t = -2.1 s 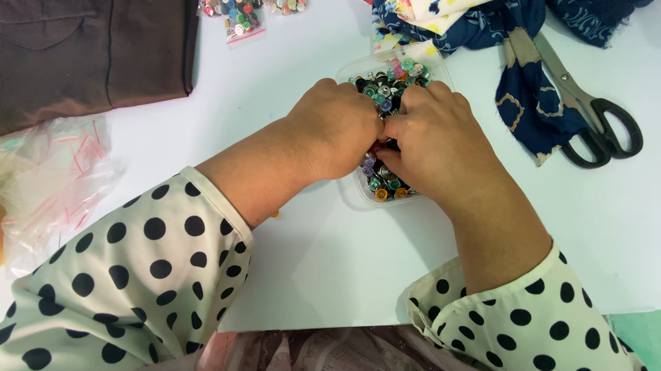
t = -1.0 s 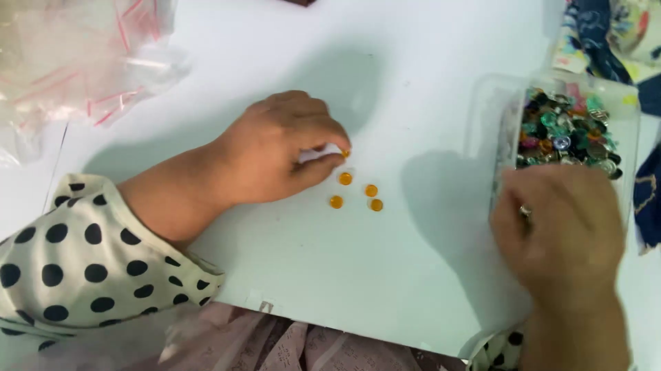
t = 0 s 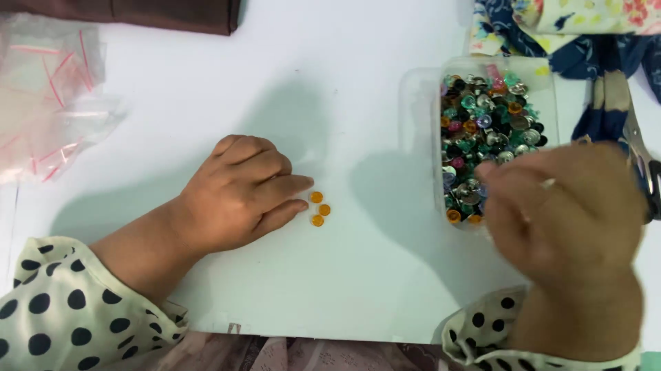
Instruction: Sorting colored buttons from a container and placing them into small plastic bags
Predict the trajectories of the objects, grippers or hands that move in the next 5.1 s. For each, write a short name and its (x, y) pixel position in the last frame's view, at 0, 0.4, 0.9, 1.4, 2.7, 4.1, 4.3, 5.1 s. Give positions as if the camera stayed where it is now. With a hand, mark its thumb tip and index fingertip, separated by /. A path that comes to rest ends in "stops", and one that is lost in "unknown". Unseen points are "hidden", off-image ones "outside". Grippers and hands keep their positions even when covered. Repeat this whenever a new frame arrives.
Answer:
left hand: (301, 198)/(306, 182) (389, 223)/(395, 212) (456, 210)/(439, 202) (448, 191)/(437, 206) (276, 165)/(275, 166) (283, 149)/(284, 141) (284, 151)/(285, 144) (389, 197)/(392, 189)
right hand: (496, 167)/(489, 183) (476, 232)/(481, 209) (519, 191)/(527, 199) (473, 214)/(498, 217) (304, 183)/(294, 168) (526, 208)/(488, 195) (513, 195)/(469, 168) (541, 153)/(543, 148)

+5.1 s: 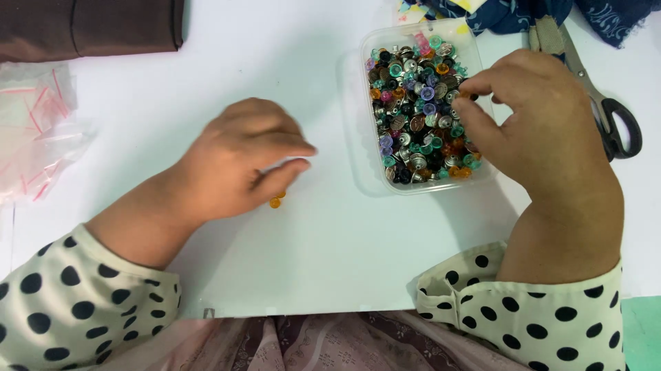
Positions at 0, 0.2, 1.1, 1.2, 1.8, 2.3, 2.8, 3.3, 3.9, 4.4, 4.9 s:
orange button: (464, 95) (481, 81) (493, 74) (478, 92) (233, 161) (246, 168) (255, 172) hidden hidden hidden hidden
orange button: hidden hidden (355, 175) (264, 165) hidden hidden hidden hidden hidden hidden hidden
left hand: (305, 159)/(309, 151) (420, 176)/(424, 177) (354, 157)/(343, 165) (265, 158)/(257, 162) (216, 188)/(227, 155) (225, 210)/(230, 175) (240, 215)/(242, 179) (236, 218)/(237, 176) (240, 214)/(239, 175) (240, 212)/(243, 177) (220, 277)/(209, 235)
right hand: (463, 99)/(464, 94) (478, 80)/(485, 77) (491, 79)/(500, 62) (475, 105)/(481, 80) (237, 163)/(229, 151) (251, 167)/(238, 160) (258, 206)/(241, 165) (247, 207)/(239, 169) (251, 202)/(239, 168) (257, 206)/(236, 169) (218, 275)/(205, 214)

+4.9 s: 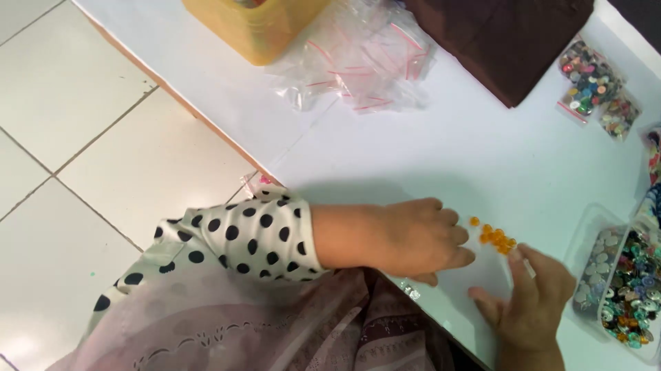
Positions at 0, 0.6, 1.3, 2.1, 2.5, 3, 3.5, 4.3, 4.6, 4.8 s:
left hand: (429, 283)/(461, 255) (373, 271)/(386, 270) (387, 271)/(399, 266) (367, 270)/(379, 266) (365, 274)/(378, 268) (432, 229)/(446, 211) (496, 209)/(517, 193) (421, 246)/(448, 231) (345, 199)/(361, 169) (333, 159)/(340, 116)
right hand: (473, 296)/(514, 256) (418, 283)/(432, 267) (437, 275)/(452, 268) (431, 274)/(435, 265) (459, 264)/(461, 249) (587, 191)/(582, 184) (546, 207)/(545, 197) (540, 216)/(543, 206) (459, 205)/(455, 201) (414, 155)/(414, 144)

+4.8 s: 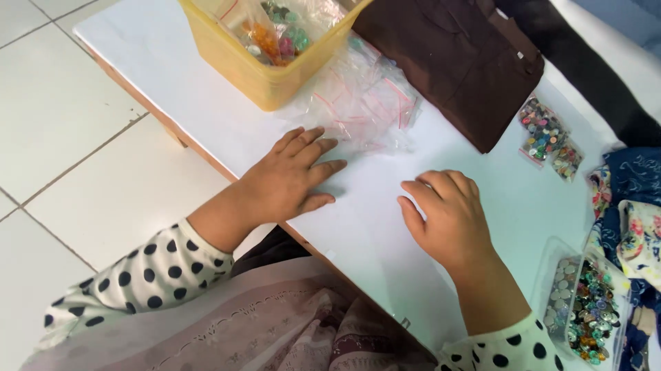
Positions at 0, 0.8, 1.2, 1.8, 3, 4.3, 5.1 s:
small clear zip bag: hidden (404, 121) (496, 212) (528, 233) (542, 238) (536, 237) (530, 251)
left hand: (334, 200)/(340, 163) (330, 198)/(339, 187) (484, 206)/(489, 205) (524, 232)/(522, 230) (535, 236)/(526, 243) (512, 234)/(535, 190) (532, 256)/(565, 238)
right hand: (405, 198)/(405, 188) (415, 147)/(412, 147) (492, 240)/(489, 244) (566, 256)/(577, 246) (561, 253)/(552, 248) (557, 255)/(562, 247) (540, 252)/(547, 246)

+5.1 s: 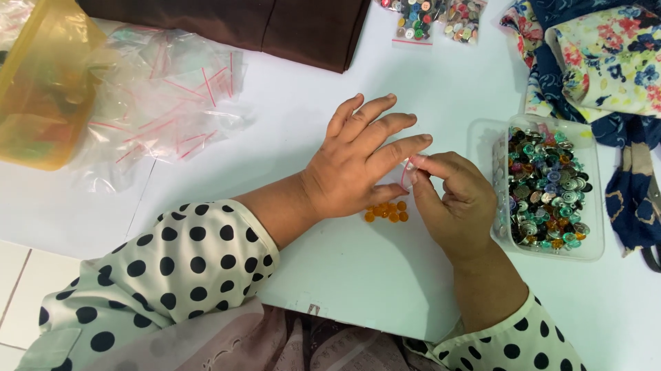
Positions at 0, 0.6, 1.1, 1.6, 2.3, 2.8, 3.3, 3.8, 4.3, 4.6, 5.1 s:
small clear zip bag: (401, 175) (354, 149) (366, 172) (385, 199) (358, 164) (373, 180) (357, 170) (355, 160) (373, 189) (369, 186) (353, 158)
left hand: (412, 178)/(424, 143) (372, 169)/(369, 122) (382, 196)/(382, 144) (393, 226)/(403, 173) (375, 193)/(375, 134) (380, 206)/(384, 153) (375, 194)/(378, 138) (371, 183)/(371, 134) (379, 211)/(387, 161) (378, 210)/(386, 160) (366, 181)/(368, 131)
right hand: (416, 170)/(414, 161) (401, 231)/(396, 197) (407, 210)/(397, 198) (421, 211)/(425, 212) (383, 231)/(389, 199) (409, 192)/(410, 182) (411, 196)/(412, 184) (378, 213)/(372, 200) (413, 203)/(418, 203) (398, 206)/(405, 189) (382, 218)/(350, 207)

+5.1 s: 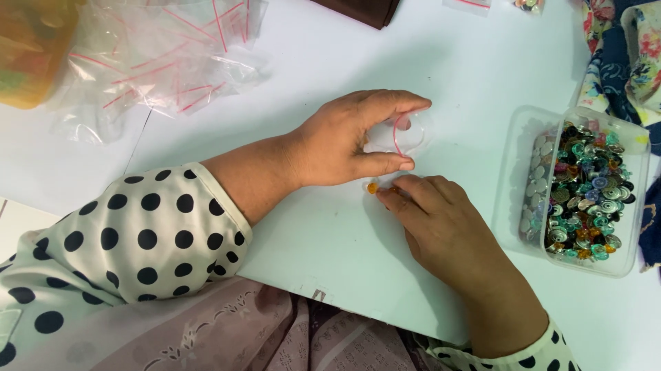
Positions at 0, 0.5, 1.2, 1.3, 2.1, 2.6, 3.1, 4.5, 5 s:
small clear zip bag: (398, 136) (412, 168) (381, 83) (384, 100) (401, 148) (398, 131) (420, 129) (438, 116) (434, 111)
orange button: (373, 188) (373, 188) (376, 191) (381, 187) (426, 139) hidden hidden hidden hidden
left hand: (409, 166)/(422, 106) (415, 200)/(439, 142) (402, 111)/(404, 50) (405, 128)/(412, 66) (414, 179)/(427, 120) (418, 155)/(425, 83) (428, 154)/(429, 107) (411, 145)/(409, 125) (408, 140)/(413, 117)
right hand: (414, 208)/(382, 192) (466, 190)/(453, 189) (395, 205)/(383, 193) (378, 208)/(365, 193) (422, 143)/(419, 147) (410, 170)/(424, 147) (411, 141)/(438, 173) (417, 149)/(448, 121) (421, 151)/(450, 115)

